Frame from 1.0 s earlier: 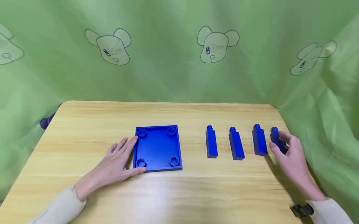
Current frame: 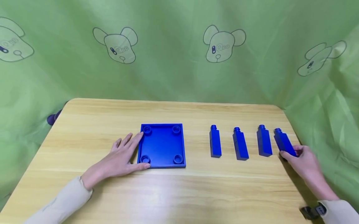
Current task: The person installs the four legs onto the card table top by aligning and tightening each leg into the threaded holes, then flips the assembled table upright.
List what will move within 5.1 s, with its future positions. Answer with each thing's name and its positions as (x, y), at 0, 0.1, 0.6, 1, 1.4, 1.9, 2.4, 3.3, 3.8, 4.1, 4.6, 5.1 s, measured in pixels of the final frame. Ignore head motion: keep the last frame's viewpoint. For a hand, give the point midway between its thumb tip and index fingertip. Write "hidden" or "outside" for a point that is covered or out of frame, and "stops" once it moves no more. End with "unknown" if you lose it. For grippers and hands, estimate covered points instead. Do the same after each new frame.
blue plastic table leg: (284, 143) (284, 143) (288, 144) (294, 145) (297, 145) (296, 141) (292, 135) (262, 124) (237, 120) (224, 117) (203, 113) (189, 111)
right hand: (296, 149) (297, 149) (300, 147) (303, 146) (306, 144) (307, 140) (303, 134) (272, 123) (247, 119) (234, 116) (214, 111) (198, 108)

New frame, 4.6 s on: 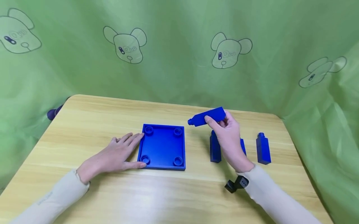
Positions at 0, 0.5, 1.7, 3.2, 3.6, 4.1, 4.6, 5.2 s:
blue plastic table leg: (207, 117) (193, 114) (162, 118) (148, 122) stops
right hand: (217, 116) (201, 112) (171, 113) (158, 120) (158, 120) (157, 119) (158, 120) (156, 117)

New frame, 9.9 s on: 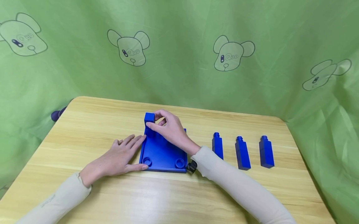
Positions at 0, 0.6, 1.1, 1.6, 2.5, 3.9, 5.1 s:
blue plastic table leg: (266, 152) (266, 152) (266, 152) (266, 152) (266, 152) (269, 151) (276, 150)
right hand: (159, 120) (159, 120) (173, 119) (205, 123) (249, 134) (275, 156) (288, 156)

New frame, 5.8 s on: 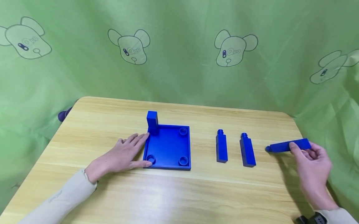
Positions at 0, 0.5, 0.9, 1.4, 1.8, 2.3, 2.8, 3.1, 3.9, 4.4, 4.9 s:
blue plastic table leg: (288, 146) (289, 143) (278, 139) (255, 133) (240, 130) (222, 125) (203, 122) (194, 121) (186, 123) stops
right hand: (304, 143) (302, 138) (289, 133) (267, 127) (250, 123) (234, 118) (214, 115) (205, 113) (196, 116) (195, 117) (192, 119)

